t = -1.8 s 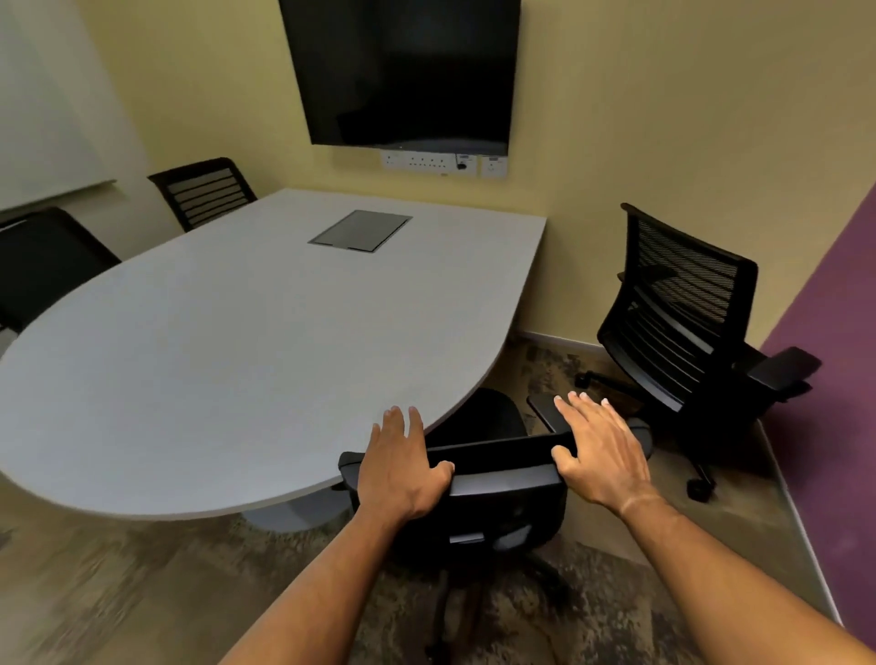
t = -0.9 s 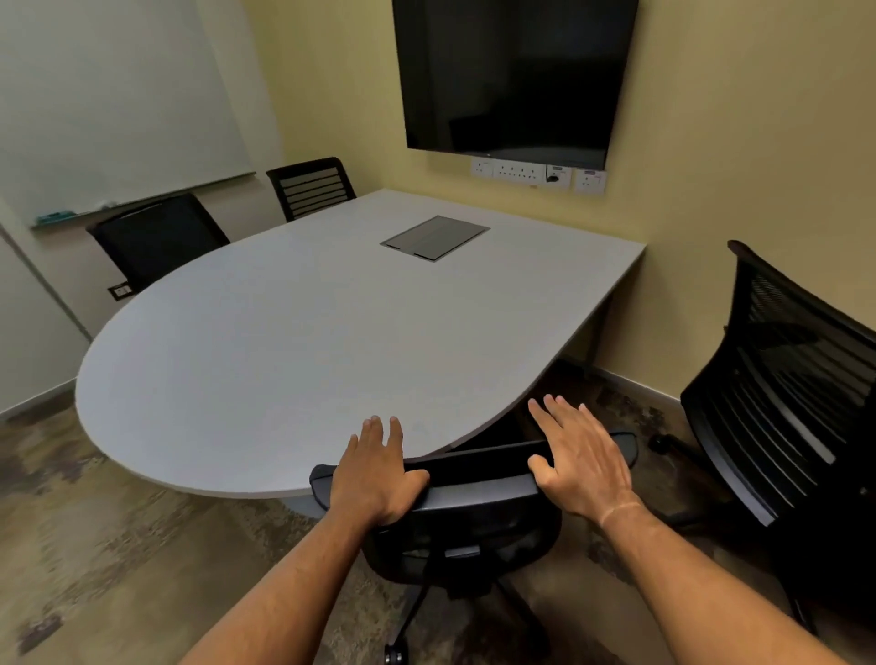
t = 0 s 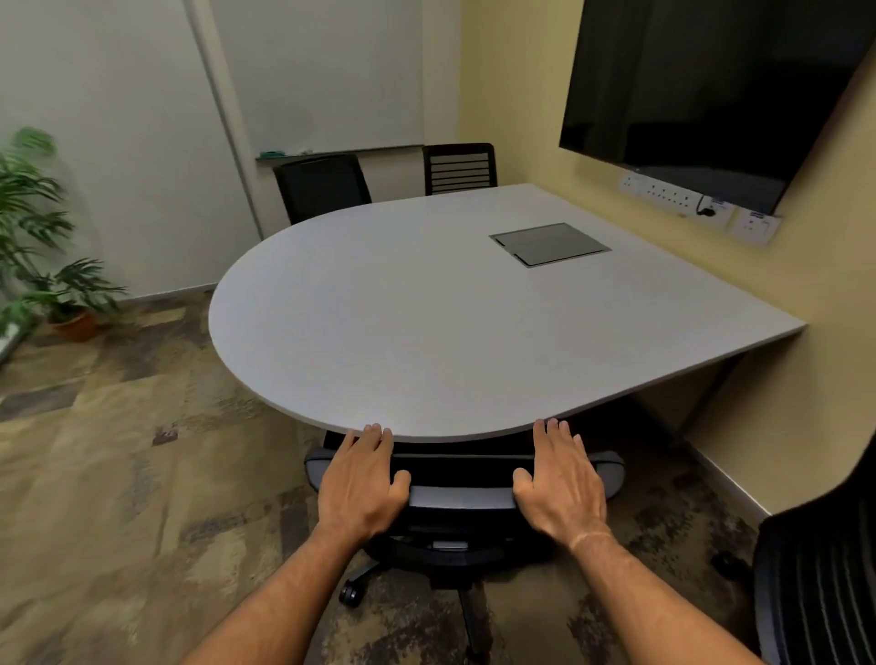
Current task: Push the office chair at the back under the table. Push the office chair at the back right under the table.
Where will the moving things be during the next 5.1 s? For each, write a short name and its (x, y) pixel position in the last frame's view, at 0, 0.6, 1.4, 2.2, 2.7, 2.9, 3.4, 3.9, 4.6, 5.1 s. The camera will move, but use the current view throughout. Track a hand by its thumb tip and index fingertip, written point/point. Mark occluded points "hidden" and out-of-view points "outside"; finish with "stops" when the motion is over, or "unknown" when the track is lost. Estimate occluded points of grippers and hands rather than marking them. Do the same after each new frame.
black office chair with grey top trim: (458, 528) (475, 499) (511, 460) (515, 484) (496, 503) (488, 493) (440, 479) (417, 475) (431, 467) (431, 467)
left hand: (406, 464)/(388, 423) (434, 429)/(406, 389) (494, 391)/(459, 360) (487, 425)/(467, 397) (463, 449)/(437, 412) (452, 437)/(432, 401) (392, 414)/(372, 380) (365, 403)/(347, 363) (518, 385)/(497, 331) (798, 428)/(776, 367)
right hand: (522, 463)/(545, 412) (537, 425)/(547, 376) (585, 381)/(580, 343) (598, 404)/(587, 362) (577, 421)/(564, 376) (564, 411)/(554, 368) (501, 401)/(503, 359) (463, 402)/(479, 359) (599, 411)/(644, 364) outside

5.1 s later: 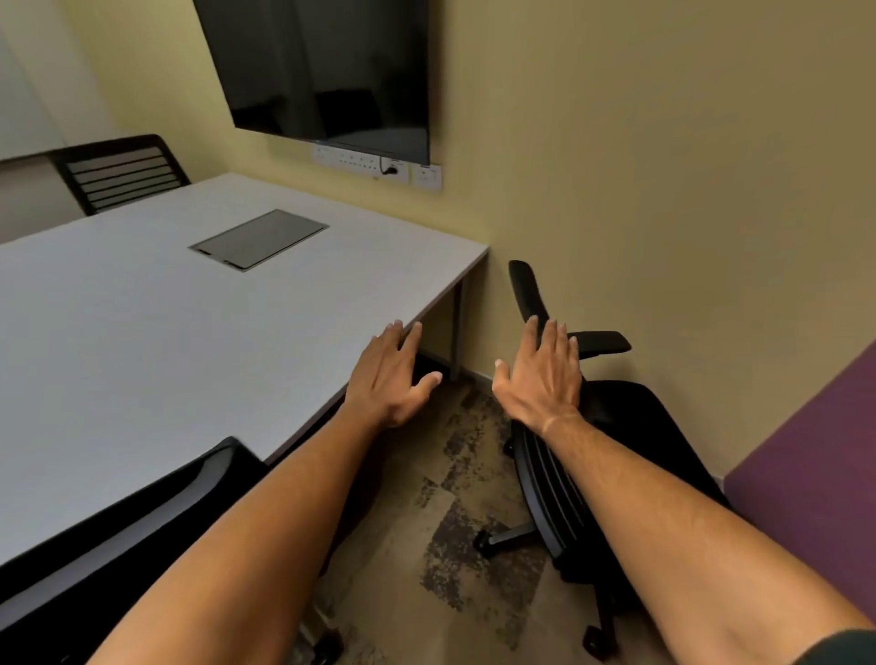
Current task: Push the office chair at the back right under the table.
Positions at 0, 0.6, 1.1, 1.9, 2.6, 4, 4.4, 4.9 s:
black office chair with slatted mesh back: (582, 459) (574, 406) (562, 403) (562, 427) (550, 433) (498, 376) (501, 358) (520, 324)
left hand: (439, 367)/(415, 317) (530, 302)/(522, 274) (546, 309)/(538, 306) (525, 344)/(506, 345) (512, 369)/(479, 373) (476, 324)/(433, 325) (476, 311)/(428, 314) (492, 280)/(443, 288)
right hand: (499, 362)/(538, 317) (534, 347)/(575, 334) (533, 352)/(571, 338) (550, 403)/(582, 372) (572, 414)/(590, 375) (546, 304)/(540, 286) (533, 286)/(519, 274) (529, 258)/(511, 249)

